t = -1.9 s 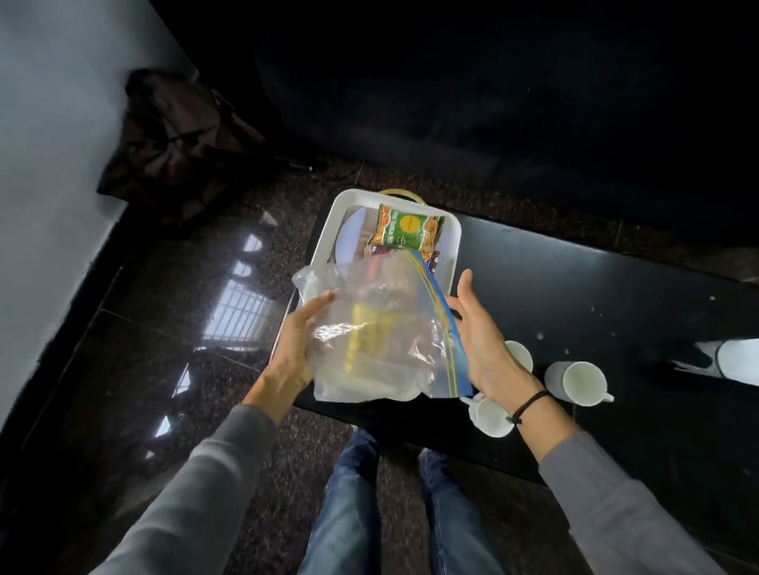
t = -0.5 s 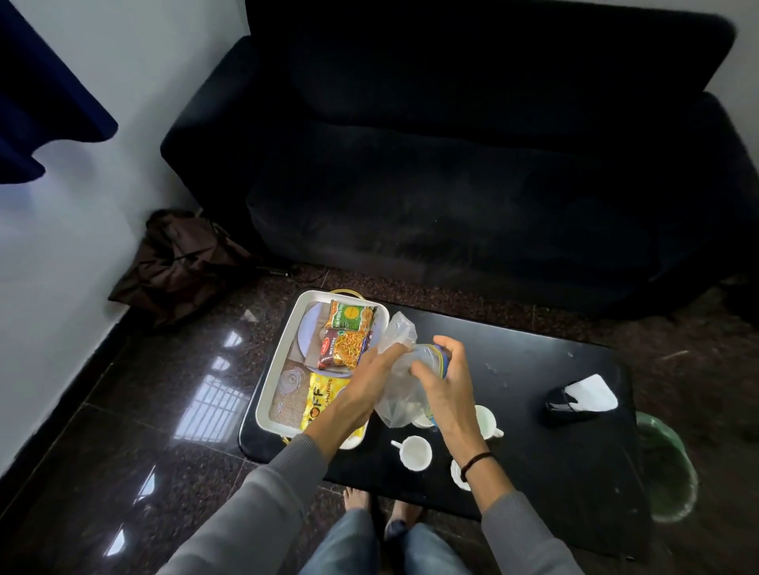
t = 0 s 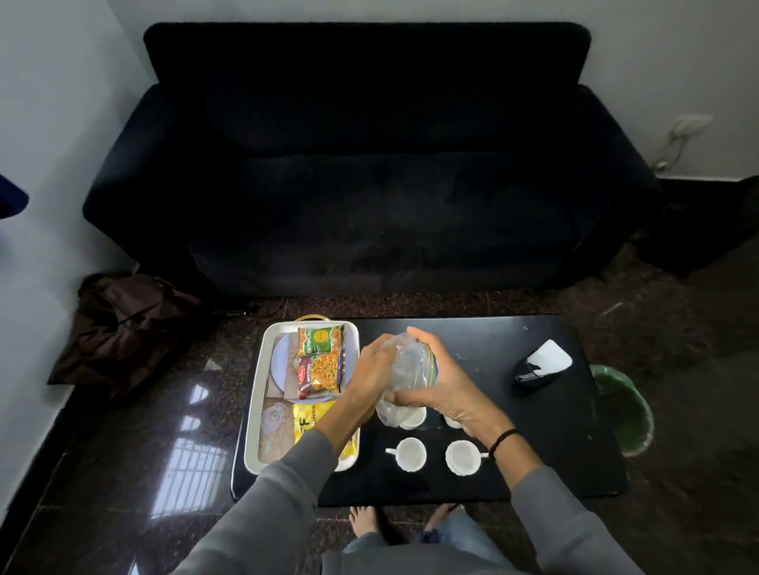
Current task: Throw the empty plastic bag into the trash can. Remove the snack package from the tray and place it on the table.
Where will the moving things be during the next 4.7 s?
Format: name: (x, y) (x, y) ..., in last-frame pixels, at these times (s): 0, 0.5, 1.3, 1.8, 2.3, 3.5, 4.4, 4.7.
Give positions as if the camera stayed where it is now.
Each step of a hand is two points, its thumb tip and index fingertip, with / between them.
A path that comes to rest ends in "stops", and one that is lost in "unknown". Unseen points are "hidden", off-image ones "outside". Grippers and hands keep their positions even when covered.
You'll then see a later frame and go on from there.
clear plastic zip bag: (407, 372) (508, 397) (658, 409) (623, 401) (623, 401) hidden hidden hidden
yellow Zoff soya chunks packet: (318, 424) (318, 424) (318, 424) (318, 424) (318, 424) (318, 424) (317, 416) (326, 393)
left hand: (396, 345)/(409, 345) (494, 350)/(499, 378) (637, 389)/(636, 407) (621, 387)/(625, 403) (620, 389)/(624, 405) (334, 398)/(336, 401) (312, 397)/(307, 400) (321, 375)/(316, 372)
right hand: (388, 401)/(403, 333) (509, 404)/(510, 372) (663, 407)/(676, 406) (644, 405)/(654, 405) (635, 405)/(637, 407) (353, 387)/(356, 384) (322, 412)/(334, 392) (319, 404)/(321, 394)

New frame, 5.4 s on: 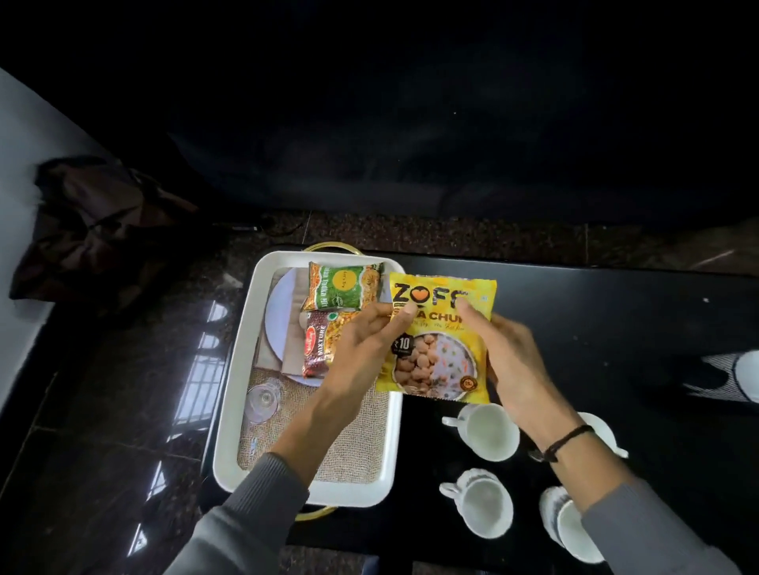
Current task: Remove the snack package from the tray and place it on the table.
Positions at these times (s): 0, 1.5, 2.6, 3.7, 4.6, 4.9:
yellow Zoff soya chunks packet: (436, 338) (462, 311) (464, 305) stops
maroon mixture snack packet: hidden hidden (343, 346) (430, 315) (540, 322) (537, 323)
left hand: (412, 311)/(410, 325) (441, 328)/(442, 294) (330, 348)/(300, 352) (406, 319)/(398, 306) (522, 330)/(506, 317) (494, 320)/(496, 311)
right hand: (456, 302)/(442, 311) (474, 321)/(474, 307) (355, 334)/(378, 316) (417, 318)/(425, 300) (558, 304)/(561, 308) (554, 322)/(569, 306)

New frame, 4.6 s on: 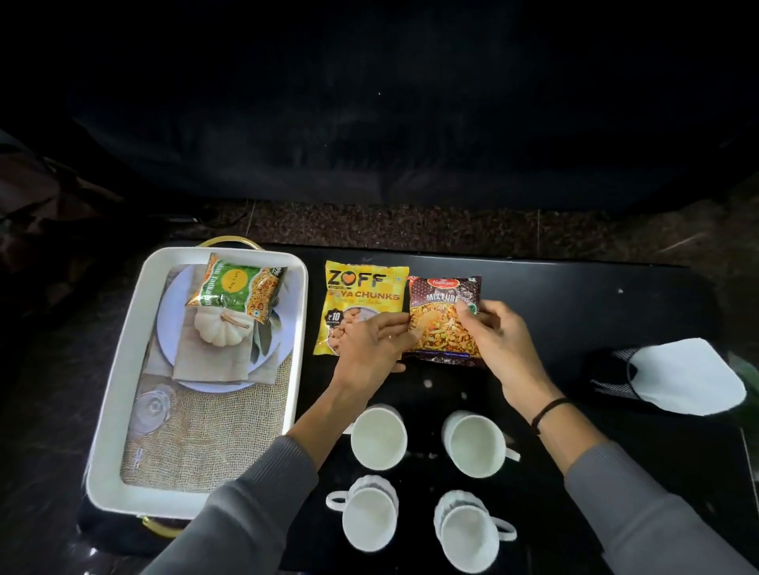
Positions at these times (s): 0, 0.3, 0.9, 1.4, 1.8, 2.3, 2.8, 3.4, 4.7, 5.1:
green snack packet: (236, 287) (236, 287) (236, 287) (236, 287) (231, 283) (220, 295) (215, 308) (351, 317) (528, 319) (524, 322)
left hand: (417, 329)/(408, 314) (390, 318)/(394, 308) (401, 335)/(390, 291) (315, 326)/(307, 289) (215, 345)/(189, 328) (211, 296)/(214, 296) (190, 313)/(197, 294) (336, 310)/(346, 297) (446, 334)/(440, 328) (432, 328)/(434, 325)
right hand: (457, 300)/(466, 303) (455, 319)/(472, 302) (422, 336)/(424, 297) (320, 323)/(326, 294) (249, 314)/(260, 283) (224, 318)/(234, 297) (204, 325)/(236, 299) (344, 360)/(344, 311) (529, 311)/(540, 318) (522, 328)/(546, 316)

